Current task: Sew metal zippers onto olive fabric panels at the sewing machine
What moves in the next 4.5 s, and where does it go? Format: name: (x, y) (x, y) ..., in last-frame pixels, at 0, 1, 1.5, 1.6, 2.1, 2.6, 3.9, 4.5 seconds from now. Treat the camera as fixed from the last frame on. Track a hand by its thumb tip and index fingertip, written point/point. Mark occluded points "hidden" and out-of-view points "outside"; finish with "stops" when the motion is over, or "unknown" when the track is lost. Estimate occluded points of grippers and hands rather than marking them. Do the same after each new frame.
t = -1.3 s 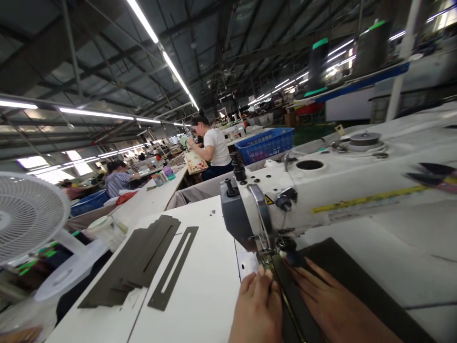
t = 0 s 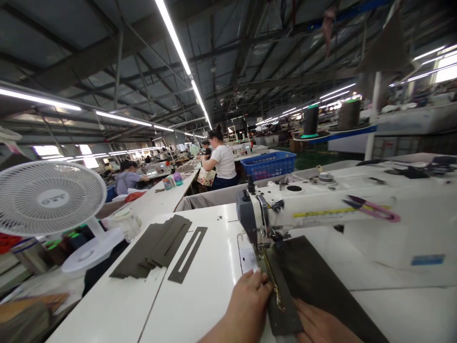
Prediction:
olive fabric panel with metal zipper: (308, 284) (300, 264) (300, 251) (300, 250) (285, 271) (289, 273) (294, 256) (297, 252)
left hand: (271, 294)/(277, 287) (265, 267)/(268, 266) (263, 276)/(270, 265) (264, 281)/(270, 268) (268, 283)/(279, 279) (269, 282)/(279, 280) (263, 288)/(275, 283) (266, 275)/(275, 276)

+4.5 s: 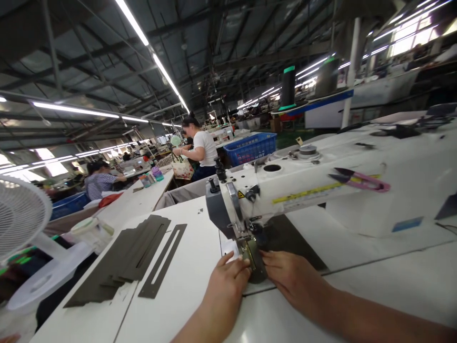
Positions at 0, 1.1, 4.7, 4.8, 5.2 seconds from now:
olive fabric panel with metal zipper: (280, 242) (271, 236) (290, 280) (291, 284) (287, 266)
left hand: (248, 276)/(257, 273) (244, 263)/(248, 257) (248, 275)/(256, 272) (241, 268)/(247, 261) (237, 258)/(245, 259)
right hand: (268, 270)/(252, 274) (261, 248)/(256, 256) unknown

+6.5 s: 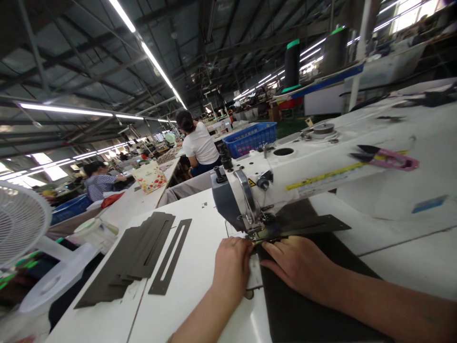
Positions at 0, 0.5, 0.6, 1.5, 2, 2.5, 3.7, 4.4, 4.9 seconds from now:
olive fabric panel with metal zipper: (314, 259) (313, 252) (316, 253) (314, 272) (306, 264) (306, 265) (297, 326) (289, 302) (277, 279)
left hand: (247, 247)/(254, 251) (255, 256)/(258, 257) (255, 256)/(258, 259) (259, 252)/(262, 253) (252, 249)/(256, 256) (252, 247)/(256, 253) (263, 287)/(271, 277) (255, 264)/(265, 265) (240, 246)/(247, 250)
right hand: (264, 257)/(270, 258) (265, 263)/(266, 268) (268, 253)/(260, 252) (262, 248)/(256, 249) (266, 242)/(257, 248) (265, 241)/(258, 250) (305, 279)/(318, 305) unknown

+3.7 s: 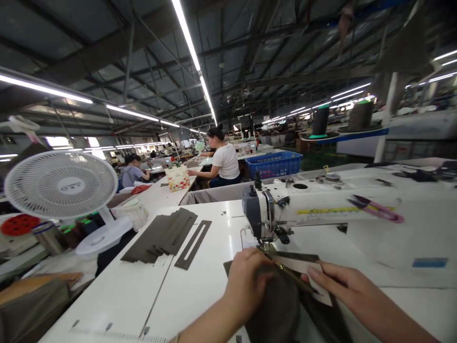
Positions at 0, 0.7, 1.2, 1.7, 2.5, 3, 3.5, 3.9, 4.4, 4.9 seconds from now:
olive fabric panel with metal zipper: (289, 300) (286, 287) (280, 271) (300, 283) (313, 288) (308, 272) (310, 284) (312, 281) (302, 269) (310, 277)
left hand: (268, 275)/(276, 268) (266, 257)/(273, 260) (256, 243)/(262, 246) (267, 292)/(266, 300) (269, 294)/(278, 270) (268, 290)/(270, 260) (266, 286)/(276, 263) (268, 286)/(277, 261) (273, 292)/(277, 264) (274, 292)/(280, 268)

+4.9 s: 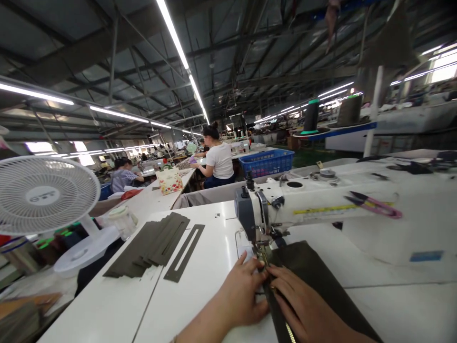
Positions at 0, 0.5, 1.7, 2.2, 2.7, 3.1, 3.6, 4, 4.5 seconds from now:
olive fabric panel with metal zipper: (311, 286) (313, 283) (306, 276) (304, 279) (303, 276) (308, 274) (298, 262) (295, 257) (292, 257)
left hand: (273, 305)/(279, 276) (266, 305)/(281, 288) (263, 290)/(275, 275) (264, 294)/(274, 277) (266, 298)/(276, 281) (264, 295)/(276, 280) (258, 277)/(269, 273) (256, 272)/(264, 267) (260, 275)/(263, 273)
right hand: (281, 295)/(268, 289) (296, 307)/(279, 308) (293, 302)/(275, 291) (302, 329)/(280, 309) (289, 318)/(284, 323) (281, 285)/(267, 266) (280, 272)/(263, 259) (275, 263)/(255, 252) (276, 256)/(267, 259)

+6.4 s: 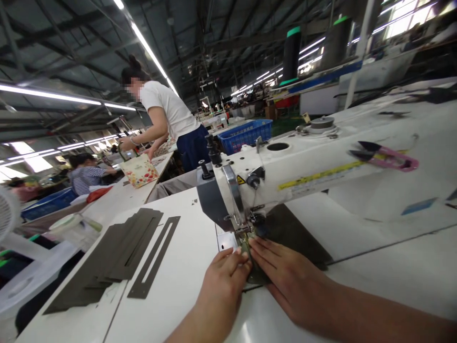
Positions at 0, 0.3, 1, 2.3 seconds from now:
olive fabric panel with metal zipper: (282, 240) (279, 234) (273, 233) (268, 231)
left hand: (249, 269)/(257, 266) (248, 259)/(255, 257) (246, 264)/(251, 264) (242, 249)/(243, 254)
right hand: (271, 278)/(248, 252) (264, 265)/(246, 246) (264, 255)/(247, 249) (255, 244)/(245, 249)

